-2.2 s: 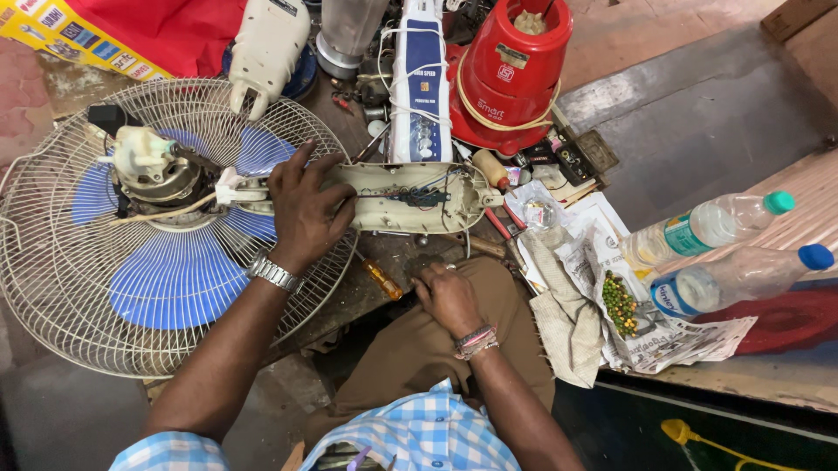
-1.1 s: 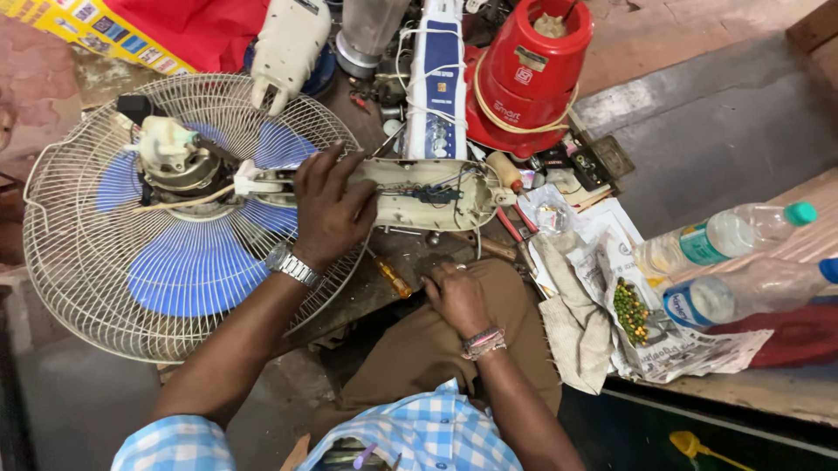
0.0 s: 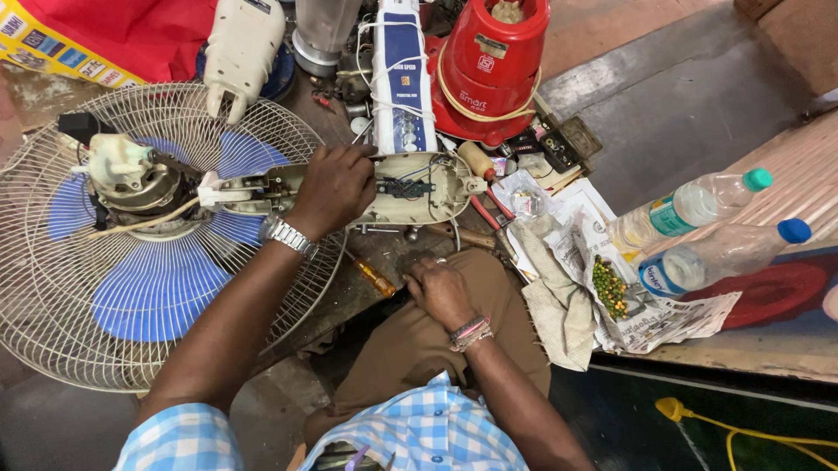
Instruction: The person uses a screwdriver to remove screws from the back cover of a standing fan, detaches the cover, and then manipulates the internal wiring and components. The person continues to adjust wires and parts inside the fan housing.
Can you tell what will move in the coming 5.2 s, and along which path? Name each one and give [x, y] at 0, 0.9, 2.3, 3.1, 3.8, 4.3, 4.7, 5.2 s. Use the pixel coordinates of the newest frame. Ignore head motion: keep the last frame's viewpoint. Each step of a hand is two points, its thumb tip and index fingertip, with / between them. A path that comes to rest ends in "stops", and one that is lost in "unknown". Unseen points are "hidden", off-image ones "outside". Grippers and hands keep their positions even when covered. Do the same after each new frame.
left hand: [374, 181]/[365, 175] [373, 190]/[367, 180] [368, 200]/[366, 177] [371, 192]/[367, 180] [371, 202]/[368, 181] [366, 200]/[368, 187] [376, 197]/[370, 183] [379, 186]/[375, 178]
right hand: [411, 282]/[412, 272] [408, 281]/[408, 272] [422, 190]/[428, 186] [412, 207]/[418, 199] [415, 194]/[418, 189] [395, 197]/[393, 179] [411, 171]/[411, 164] [418, 173]/[413, 166]

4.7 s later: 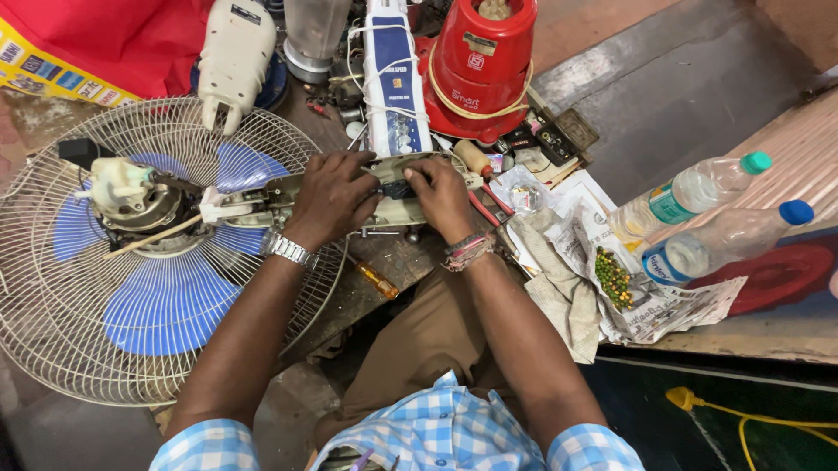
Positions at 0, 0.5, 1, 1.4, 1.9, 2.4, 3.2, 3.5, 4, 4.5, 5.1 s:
thin black wire: hidden hidden hidden hidden hidden [428, 170] [437, 163] [433, 161] [432, 163] [432, 162] [428, 149]
right hand: [409, 173]/[409, 166] [416, 174]/[411, 167] [403, 174]/[403, 163] [408, 168]/[410, 163] [477, 126]/[471, 141] [429, 189]/[432, 180] [459, 171]/[463, 154] [451, 164]/[443, 146] [447, 154]/[448, 147] [448, 159]/[452, 145] [432, 98]/[434, 105]

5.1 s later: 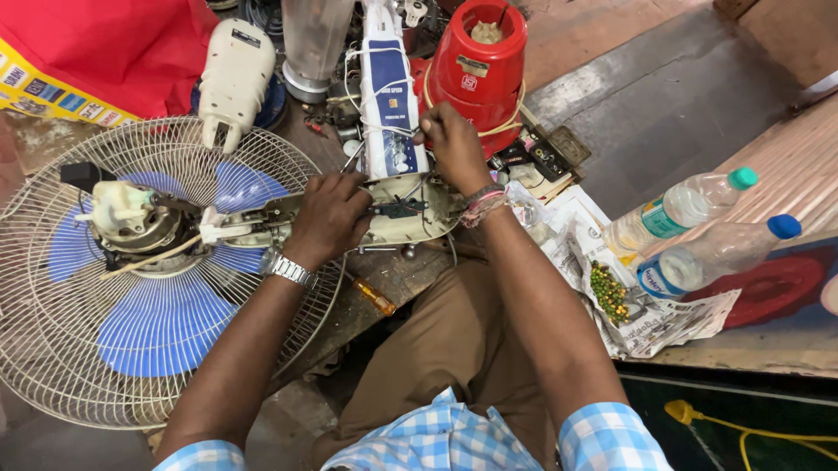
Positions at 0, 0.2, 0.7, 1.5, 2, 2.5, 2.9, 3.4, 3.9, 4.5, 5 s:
white power cord with coloured wire ends: [453, 249] [453, 249] [453, 249] [461, 251] [461, 249] [492, 247] [513, 274] [413, 398] [433, 344] stops
thin black wire: [423, 167] [423, 193] stops
left hand: [368, 217]/[366, 199] [370, 216]/[367, 198] [369, 214]/[368, 198] [372, 224]/[365, 202] [376, 238]/[370, 209] [376, 226]/[370, 201] [373, 228]/[368, 204] [370, 238]/[366, 208] [368, 235]/[359, 225] [366, 243]/[372, 224] [365, 248]/[360, 238]
right hand: [426, 120]/[427, 126] [442, 131]/[437, 123] [477, 183]/[480, 180] [457, 216]/[462, 217] [476, 213]/[475, 200] [483, 256]/[487, 257] [513, 272]/[515, 267] [417, 398]/[419, 385] [432, 227]/[432, 221] [419, 245]/[412, 225] [424, 252]/[408, 238]

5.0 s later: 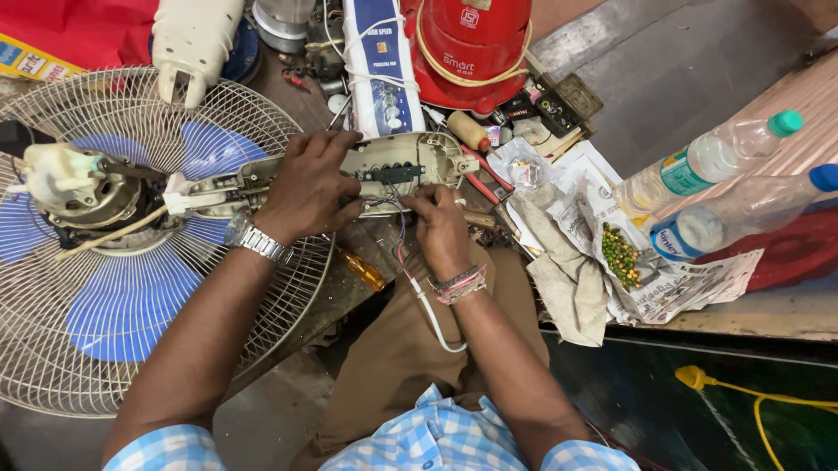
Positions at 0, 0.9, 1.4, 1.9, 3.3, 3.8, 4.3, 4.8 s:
white power cord with coloured wire ends: [433, 321] [433, 321] [445, 311] [446, 306] [431, 321] stops
left hand: [356, 211]/[350, 199] [353, 208]/[348, 198] [353, 209]/[348, 196] [355, 210]/[348, 198] [357, 214]/[352, 197] [358, 211]/[351, 194] [356, 209]/[352, 191] [357, 206]/[356, 181]
right hand: [422, 214]/[404, 199] [409, 205]/[409, 200] [412, 207]/[414, 215] [418, 200]/[418, 200] [390, 208]/[397, 208] [435, 181]/[417, 179] [420, 191]/[425, 192] [426, 189]/[423, 181]

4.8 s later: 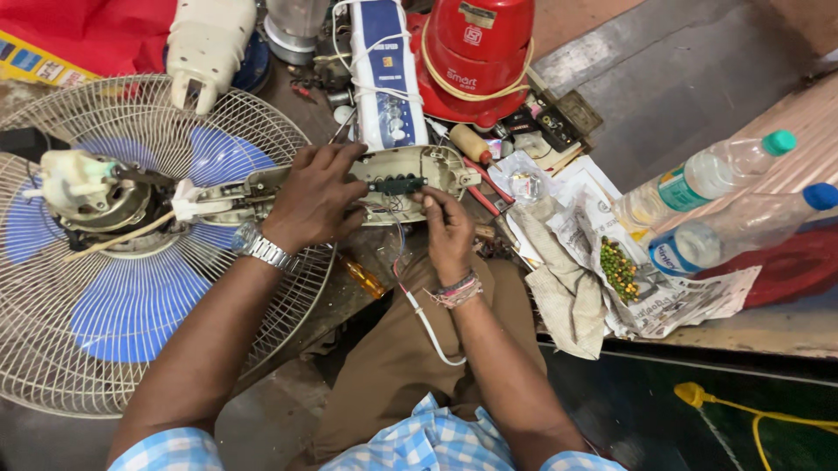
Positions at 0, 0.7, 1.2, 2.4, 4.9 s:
fan with blue blades and open cream housing: [185, 217] [183, 215] [183, 215] [185, 218] [204, 205]
left hand: [358, 215]/[358, 191] [364, 194]/[368, 146] [368, 197]/[370, 149] [370, 198]/[371, 149] [368, 188]/[373, 136]
right hand: [427, 200]/[424, 192] [415, 202]/[420, 197] [416, 200]/[421, 199] [469, 197]/[473, 196] unknown

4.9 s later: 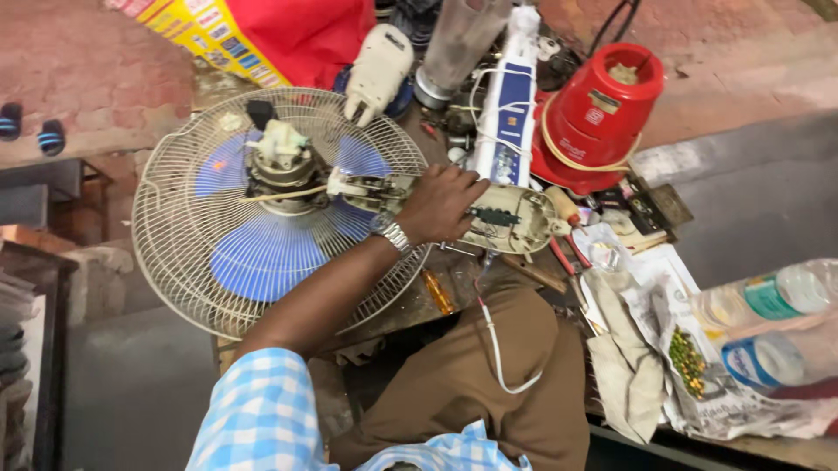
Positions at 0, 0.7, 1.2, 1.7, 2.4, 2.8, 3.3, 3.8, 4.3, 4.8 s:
small metal spring clip: hidden hidden [572, 341] [541, 350] [538, 284] [536, 245] [530, 239] [528, 241] stops
left hand: [467, 220]/[485, 179] [466, 213]/[488, 178] [465, 222]/[484, 185] [466, 224]/[481, 184] [468, 225]/[482, 181] [500, 225]/[499, 187] [506, 240]/[500, 221] [502, 242]/[497, 223] [498, 232]/[493, 220] [500, 232]/[507, 216]

